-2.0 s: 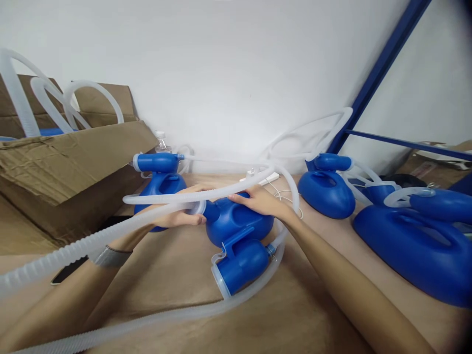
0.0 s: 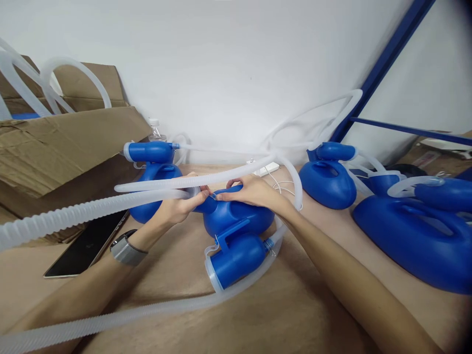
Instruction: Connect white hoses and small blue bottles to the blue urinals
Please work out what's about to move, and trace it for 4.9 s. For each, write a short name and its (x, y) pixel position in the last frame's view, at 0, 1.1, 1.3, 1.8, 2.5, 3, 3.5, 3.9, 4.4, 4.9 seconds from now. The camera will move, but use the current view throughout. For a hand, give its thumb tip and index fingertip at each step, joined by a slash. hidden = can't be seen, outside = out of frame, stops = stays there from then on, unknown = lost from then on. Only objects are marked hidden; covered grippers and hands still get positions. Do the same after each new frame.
blue urinal jug: (237, 214) (241, 212) (241, 213) (242, 216) (244, 218) (246, 217) (246, 217) (253, 211) (254, 206) (249, 215)
small blue bottle: (237, 259) (237, 259) (237, 259) (237, 259) (237, 259) (237, 259) (237, 259) (237, 259) (245, 259) (273, 192)
white corrugated hose: (66, 217) (56, 227) (59, 223) (2, 241) (34, 229) (48, 232) (46, 236) (57, 213) (57, 213) (30, 248)
left hand: (211, 190)/(207, 193) (212, 199)/(207, 196) (213, 201)/(217, 190) (204, 209)/(217, 184) (200, 191)/(214, 195) (205, 190)/(215, 192) (206, 189)/(219, 190) (199, 193)/(209, 188) (192, 199)/(205, 192) (227, 218)/(226, 191)
right hand: (215, 197)/(227, 192) (227, 198)/(239, 196) (228, 199)/(239, 196) (227, 200)/(239, 197) (230, 204)/(242, 199) (230, 204)/(241, 199) (229, 204)/(239, 198) (238, 197)/(243, 193) (268, 278)/(241, 239) (295, 195)/(274, 177)

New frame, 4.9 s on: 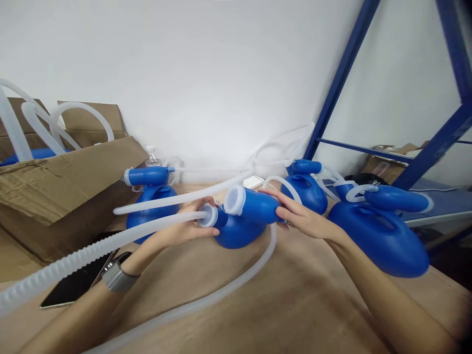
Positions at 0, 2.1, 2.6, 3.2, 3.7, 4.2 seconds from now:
blue urinal jug: (239, 227) hidden (200, 191) stops
small blue bottle: (254, 206) hidden (194, 166) stops
white corrugated hose: (66, 265) (320, 282) (349, 281) (227, 201) (218, 204) (226, 233)
right hand: (270, 207)/(256, 193) (310, 293)/(305, 275) (403, 269)/(417, 239) (272, 174)/(287, 169) (259, 180)/(259, 175) (266, 211)/(265, 202)

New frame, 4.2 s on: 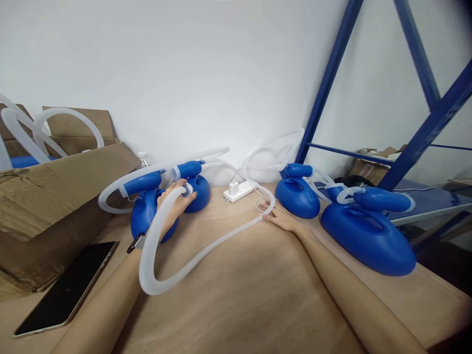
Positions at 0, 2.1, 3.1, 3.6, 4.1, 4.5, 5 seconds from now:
white corrugated hose: (221, 240) hidden (243, 310) (244, 310) (252, 315) (255, 314) (258, 314)
thin white charging cable: (262, 205) (267, 178) (256, 193) (261, 157) (262, 142) (267, 128) (254, 159)
right hand: (261, 215)/(260, 207) (264, 162)/(265, 166) (249, 172)/(249, 177) (271, 134)/(264, 136) (271, 117)/(266, 122) (278, 96)/(280, 93) unknown

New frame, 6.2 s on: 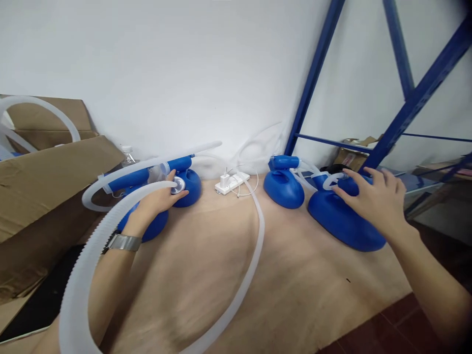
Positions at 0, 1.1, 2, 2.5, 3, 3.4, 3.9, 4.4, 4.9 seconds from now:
blue urinal jug: (186, 189) (196, 183) stops
white corrugated hose: (236, 303) (220, 314) (167, 248) (117, 167) stops
blue urinal jug: (345, 221) (351, 224) (276, 234) (230, 240) (228, 239) (224, 243) (218, 239) (217, 240) (220, 237)
small blue bottle: (355, 185) (362, 188) (295, 195) (240, 201) (225, 200) (211, 199) (211, 201) (208, 202) (212, 199)
white corrugated hose: (310, 169) (310, 169) (214, 188) (73, 215) (47, 227) (36, 227) stops
translucent white bottle cap: hidden hidden hidden hidden (217, 182) (205, 181) hidden hidden hidden
right hand: (335, 186)/(342, 169) (345, 191)/(380, 178) unknown

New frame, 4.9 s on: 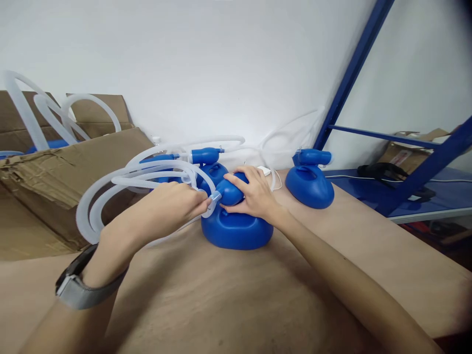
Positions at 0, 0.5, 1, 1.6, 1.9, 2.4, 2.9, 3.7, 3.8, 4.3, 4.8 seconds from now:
blue urinal jug: (237, 227) (238, 229) (245, 226) (257, 232) (260, 233) (263, 232) (263, 231) (273, 219) stops
small blue bottle: (232, 189) (232, 188) (237, 189) (246, 195) (248, 195) (249, 193) (248, 191) (262, 183) (262, 183) (259, 184) (262, 180)
white corrugated hose: (92, 197) (93, 193) (97, 192) (120, 185) (132, 184) (143, 182) (143, 180) (149, 173) (150, 173) (148, 177) (144, 178)
left hand: (209, 202)/(193, 215) (226, 191)/(218, 194) (235, 184)/(219, 200) (235, 206)/(223, 206) (235, 207)/(219, 203) (237, 200)/(216, 202) (236, 197)/(214, 201) (215, 185)/(206, 196) (214, 175)/(205, 185) (246, 207)/(234, 213) (245, 201)/(235, 204)
right hand: (221, 205)/(222, 178) (222, 203)/(224, 176) (226, 204)/(230, 175) (238, 214)/(239, 183) (242, 215)/(241, 182) (242, 213)/(242, 179) (241, 212)/(244, 179) (254, 203)/(250, 169) (254, 204)/(250, 169) (259, 205)/(250, 170) (260, 198)/(256, 165)

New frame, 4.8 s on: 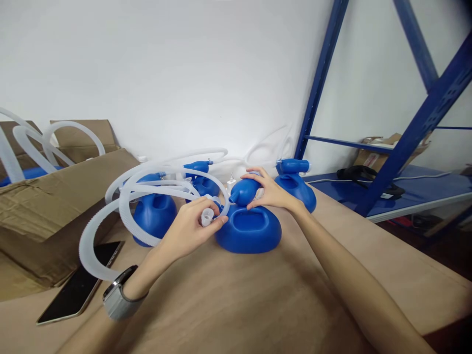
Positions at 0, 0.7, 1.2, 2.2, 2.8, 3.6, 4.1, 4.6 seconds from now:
small blue bottle: (245, 192) (271, 152) (298, 137) (240, 170) (210, 241) (188, 236) (192, 240) (201, 254)
white corrugated hose: (124, 202) (119, 202) (125, 190) (134, 192) stops
translucent white bottle cap: hidden (292, 147) (334, 136) (281, 165) (243, 218) (226, 263) (216, 272) (217, 271)
left hand: (226, 215)/(217, 219) (240, 236)/(237, 237) (252, 193)/(241, 193) unknown
right hand: (244, 210)/(239, 178) (257, 172)/(275, 136) (274, 157)/(316, 110) (253, 160)/(261, 158) (221, 252)/(235, 212) (213, 289)/(205, 252) (215, 284)/(212, 252) (231, 238)/(228, 253)

